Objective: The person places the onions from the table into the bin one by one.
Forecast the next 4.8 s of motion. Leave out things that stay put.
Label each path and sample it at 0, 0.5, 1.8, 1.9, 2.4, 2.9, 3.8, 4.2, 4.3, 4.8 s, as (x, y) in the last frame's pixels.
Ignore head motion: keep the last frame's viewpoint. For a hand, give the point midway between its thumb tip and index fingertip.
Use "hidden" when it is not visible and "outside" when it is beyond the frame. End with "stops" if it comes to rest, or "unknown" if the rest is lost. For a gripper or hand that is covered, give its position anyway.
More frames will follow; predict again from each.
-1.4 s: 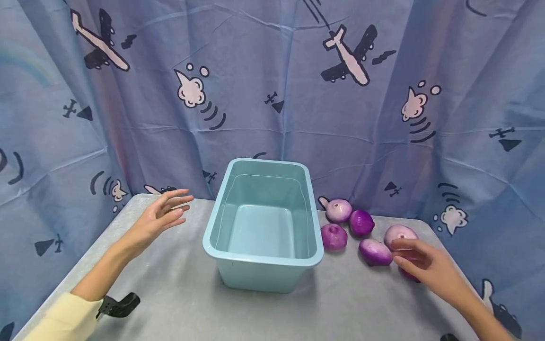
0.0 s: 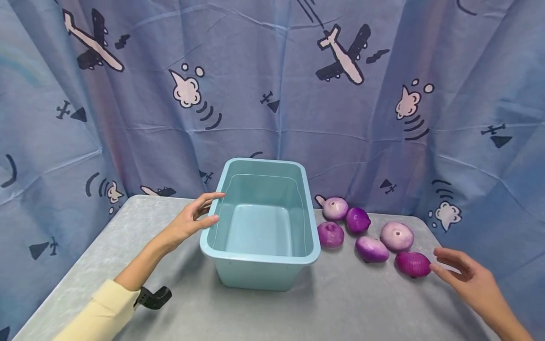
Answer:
magenta onion: (412, 264) (412, 264) (421, 261) (424, 258) (415, 235) (382, 226) (345, 207) (332, 200) (327, 199) (308, 199)
right hand: (438, 258) (435, 255) (434, 256) (437, 252) (428, 234) (395, 223) (359, 203) (345, 196) (341, 196) (321, 197)

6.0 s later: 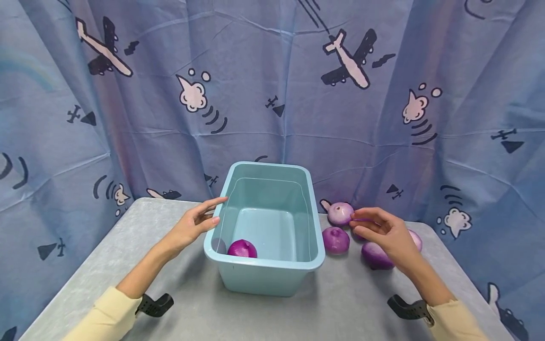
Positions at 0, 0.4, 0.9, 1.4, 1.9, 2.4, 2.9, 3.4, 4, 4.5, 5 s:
purple and white onion: (377, 256) (377, 256) (377, 256) (377, 256) (377, 256) (377, 256) (378, 254) (376, 253) (379, 248) (377, 248) (373, 243)
right hand: (364, 222) (380, 227) (402, 233) (417, 242) (410, 250) (399, 252) (388, 250) (383, 250) (389, 245) (387, 243) (383, 239)

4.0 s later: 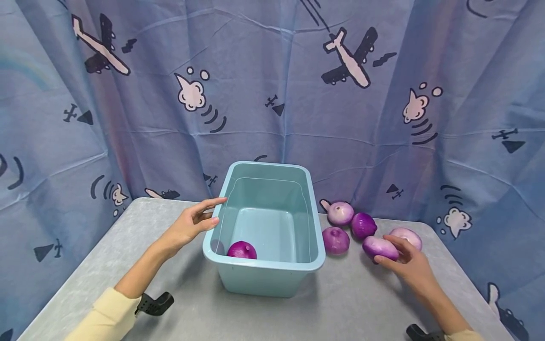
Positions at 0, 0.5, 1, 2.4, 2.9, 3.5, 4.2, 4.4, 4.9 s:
purple and white onion: (380, 249) (378, 249) (374, 244) (355, 215) (340, 207) (313, 202) (268, 252) stops
right hand: (389, 245) (387, 243) (383, 239) (366, 212) (351, 203) (323, 200) (339, 206) (350, 211) (373, 221)

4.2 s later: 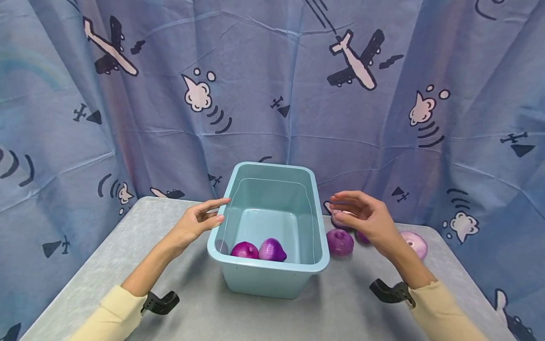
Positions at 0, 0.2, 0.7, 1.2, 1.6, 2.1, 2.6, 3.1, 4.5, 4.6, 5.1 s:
right hand: (344, 208) (355, 213) (378, 224) (398, 230) (415, 237) (443, 247) (455, 252) (443, 248) (422, 241) stops

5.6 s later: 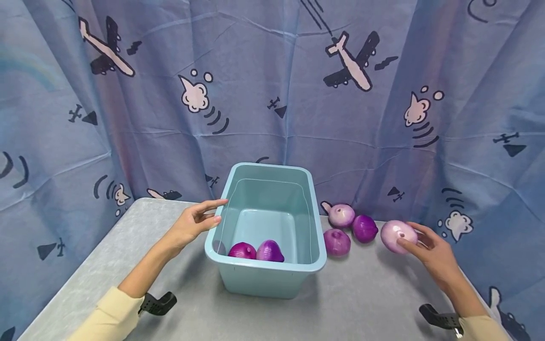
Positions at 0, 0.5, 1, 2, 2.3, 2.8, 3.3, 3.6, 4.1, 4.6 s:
large pale pink and purple onion: (399, 237) (386, 230) (375, 226) (351, 208) (343, 205) (330, 199) (313, 201) (256, 237) stops
right hand: (410, 231) (398, 225) (387, 221) (364, 202) (356, 199) (342, 195) (325, 195) (326, 197) (344, 210) (358, 219)

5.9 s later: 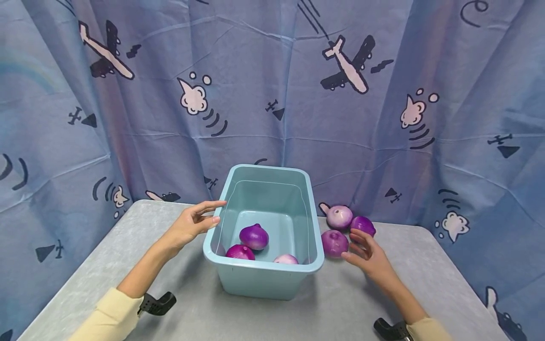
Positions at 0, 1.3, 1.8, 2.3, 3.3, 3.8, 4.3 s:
round mauve onion: (335, 243) (334, 243) (334, 243) (335, 242) (344, 231) (354, 225) (350, 219)
right hand: (356, 241) (342, 239) (342, 240) (344, 238) (355, 228) (366, 220) (362, 213)

